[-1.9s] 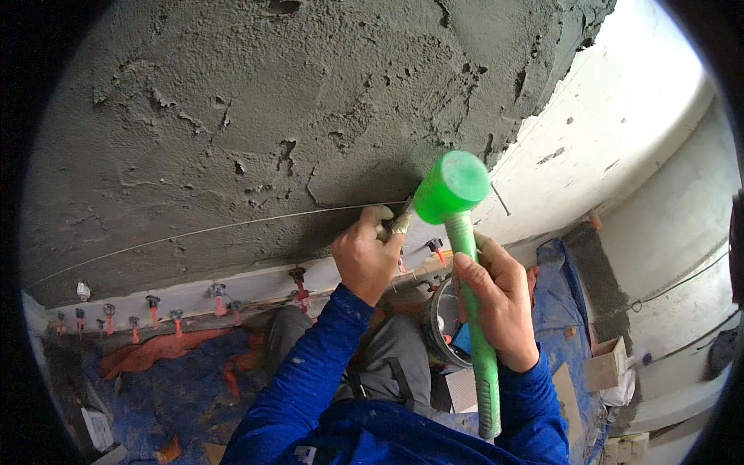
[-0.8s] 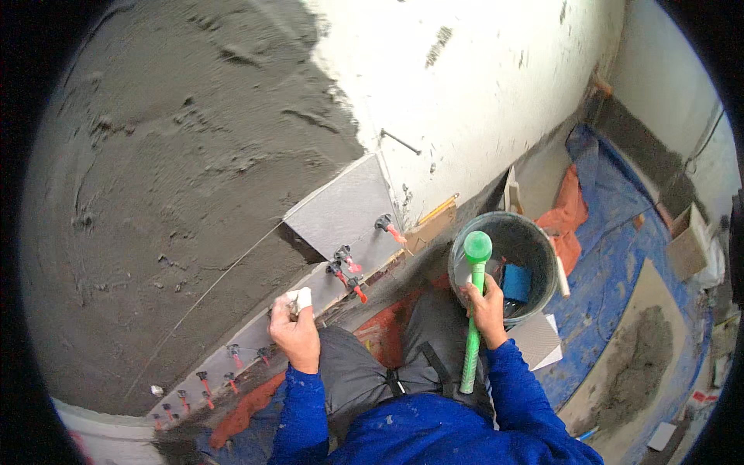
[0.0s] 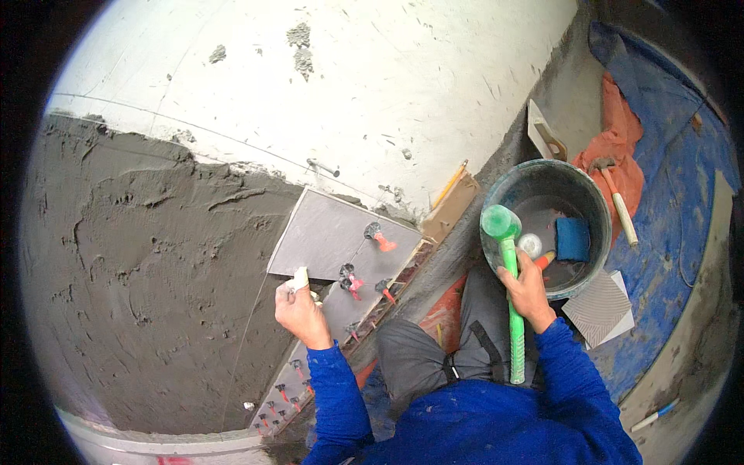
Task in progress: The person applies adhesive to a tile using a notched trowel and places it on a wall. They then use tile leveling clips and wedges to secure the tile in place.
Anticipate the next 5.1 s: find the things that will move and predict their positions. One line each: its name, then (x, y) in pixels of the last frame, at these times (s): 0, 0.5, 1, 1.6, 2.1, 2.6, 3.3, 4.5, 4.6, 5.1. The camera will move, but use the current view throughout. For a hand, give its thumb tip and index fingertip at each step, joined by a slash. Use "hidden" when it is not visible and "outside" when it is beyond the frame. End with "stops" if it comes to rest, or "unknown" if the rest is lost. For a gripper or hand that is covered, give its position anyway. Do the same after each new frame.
green rubber mallet: (510, 273) (507, 271) (506, 273) (507, 278) (642, 321) (630, 347) (627, 343) (616, 364) stops
small stool with yellow seat: hidden hidden hidden hidden (548, 452) (548, 452) hidden (561, 449) (564, 450) hidden
left hand: (300, 272)/(301, 282) (298, 278)/(300, 290) (333, 305)/(332, 315) (421, 331)/(425, 329) (410, 322)/(425, 318) (405, 324)/(419, 322) (407, 325)/(421, 320) (396, 337)/(412, 329) (396, 342)/(413, 330) (406, 372)/(436, 353)
right hand: (501, 268)/(510, 249) (501, 270)/(510, 249) (506, 267)/(512, 248) (510, 271)/(514, 256) (640, 308)/(662, 294) (629, 338)/(641, 336) (608, 361)/(619, 358) (576, 436)/(597, 426) (564, 446)/(585, 422) (589, 413)/(601, 402)

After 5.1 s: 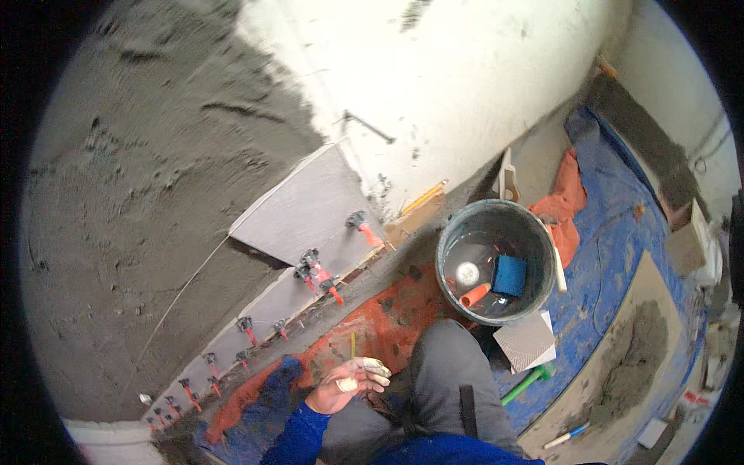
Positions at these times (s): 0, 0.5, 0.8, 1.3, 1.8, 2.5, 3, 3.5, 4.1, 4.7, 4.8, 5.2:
square gray tile with ribbed back: (524, 341) (524, 341) (524, 341) (524, 341) (524, 341) (518, 333) (518, 330) (521, 323) (560, 335) (406, 373) (403, 374) (398, 373)
left hand: (351, 382)/(378, 364) (372, 418)/(360, 397) (356, 413)/(342, 399) (357, 421)/(335, 404) (331, 407)/(320, 392) (340, 401)/(332, 386) (343, 403)/(335, 389) (357, 397)/(345, 384) (378, 398)/(396, 373) (364, 382)/(380, 360) (362, 383)/(377, 361) (355, 381)/(373, 359)
right hand: (503, 431)/(512, 423) (519, 391)/(523, 383) (513, 385)/(513, 380) (521, 380)/(519, 380) (563, 357)/(557, 352) (522, 351)/(553, 329) (524, 341)/(549, 322) (506, 329)/(512, 311) (591, 341)/(585, 319) (448, 353)/(429, 357) (451, 358)/(430, 356) (447, 372)/(433, 357)

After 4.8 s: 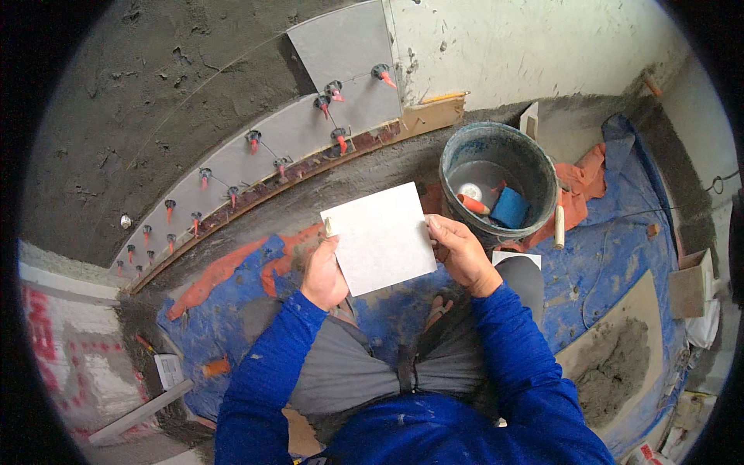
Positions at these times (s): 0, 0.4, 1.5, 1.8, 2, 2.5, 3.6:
square gray tile with ribbed back: (379, 238) (374, 232) (393, 225) (404, 238) (408, 255) (405, 253) (348, 249)
left hand: (335, 231)/(358, 221) (329, 224)/(355, 214) (367, 230)/(379, 216) (372, 234)/(391, 225) (376, 244)/(392, 241) (368, 248)/(384, 239) (345, 240)/(375, 227)
right hand: (431, 223)/(411, 223) (423, 236)/(413, 225) (569, 340)/(572, 333) (462, 281)/(459, 259) (443, 294)/(434, 284) (441, 289)/(431, 281) (528, 409)/(528, 419)

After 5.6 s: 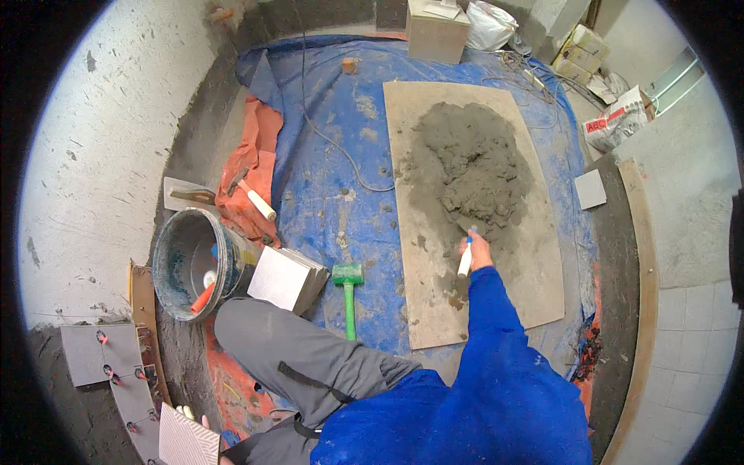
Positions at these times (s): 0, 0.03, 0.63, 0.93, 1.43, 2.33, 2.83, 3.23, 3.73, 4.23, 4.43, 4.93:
square gray tile with ribbed back: (188, 439) (188, 439) (207, 401) (210, 395) (205, 391) (198, 383) (180, 410) (177, 421) (179, 424) (172, 416) (167, 429) (173, 419)
pointed trowel with blue and white handle: (471, 236) (470, 236) (491, 224) (496, 217) (479, 249) (440, 150) (179, 364) (186, 366) (208, 323) (147, 395) (146, 408) (138, 405)
left hand: (172, 456)/(163, 412) (173, 454)/(164, 412) (184, 432)/(188, 380) (185, 421)/(194, 371) unknown
right hand: (468, 227)/(467, 233) (469, 224)/(467, 230) (488, 227)/(486, 223) (494, 222)/(492, 216) (479, 241)/(478, 246) (448, 190)/(438, 173) (214, 361)/(175, 366) (207, 357)/(179, 371) (227, 315)/(199, 326) (164, 388)/(137, 396) (151, 400)/(133, 404) (134, 402)/(124, 390)

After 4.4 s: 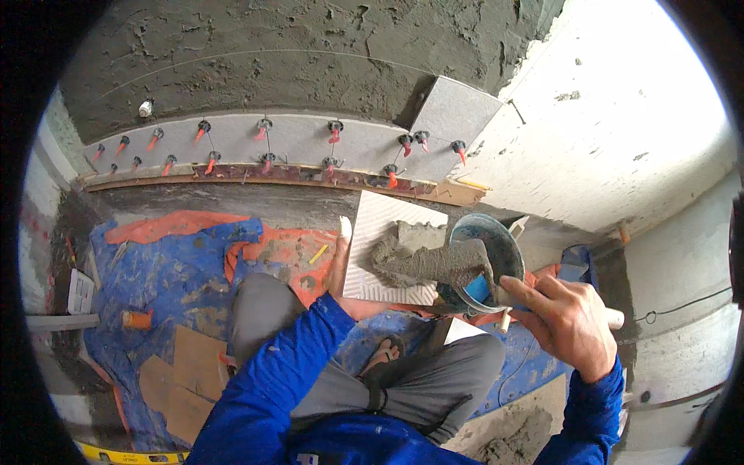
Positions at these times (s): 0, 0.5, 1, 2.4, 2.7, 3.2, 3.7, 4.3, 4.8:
square gray tile with ribbed back: (395, 249) (388, 248) (379, 242) (372, 237) (394, 227) (371, 244) (386, 252) (387, 253) (394, 254)
pointed trowel with blue and white handle: (486, 282) (484, 265) (477, 290) (435, 217) (436, 178) (447, 204) (487, 260) (438, 302) (460, 287)
left hand: (344, 219)/(418, 218) (325, 223)/(396, 213) (319, 219)/(387, 207) (316, 228)/(372, 213) (328, 225)/(384, 214) (322, 219)/(375, 210) (334, 225)/(393, 220) (343, 224)/(407, 226) (344, 228)/(399, 227)
right hand: (515, 318)/(509, 280) (516, 290)/(512, 262) (511, 304)/(495, 294) (431, 377)/(442, 278) (400, 283)/(448, 211) (421, 385)/(426, 344) (503, 313)/(514, 271) (464, 332)/(447, 317) (493, 318)/(488, 286)

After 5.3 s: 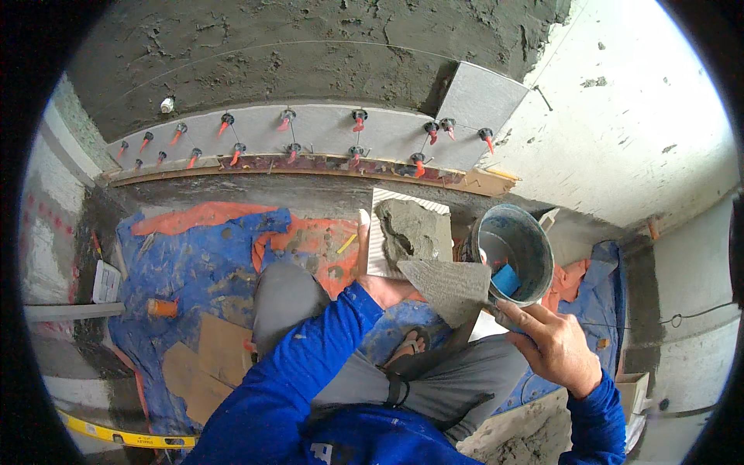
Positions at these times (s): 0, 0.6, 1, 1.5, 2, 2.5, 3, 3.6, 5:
square gray tile with ribbed back: (409, 236) (423, 252) (418, 248) (413, 241) (417, 245) (414, 241) hidden hidden (423, 242)
pointed trowel with blue and white handle: (477, 298) (504, 267) (510, 280) (479, 314) (452, 312) (492, 306) (562, 414) outside (508, 291)
left hand: (363, 211)/(431, 210) (378, 218)/(435, 216) (362, 217)/(425, 214) (359, 216)/(422, 211) (365, 228)/(421, 220) (362, 215)/(419, 206) unknown
right hand: (513, 336)/(503, 300) (531, 313)/(530, 271) (539, 319)/(541, 283) (518, 332)/(497, 324) (489, 336)/(477, 316) (520, 344)/(516, 314) (542, 421)/(540, 418) outside (507, 318)/(521, 299)

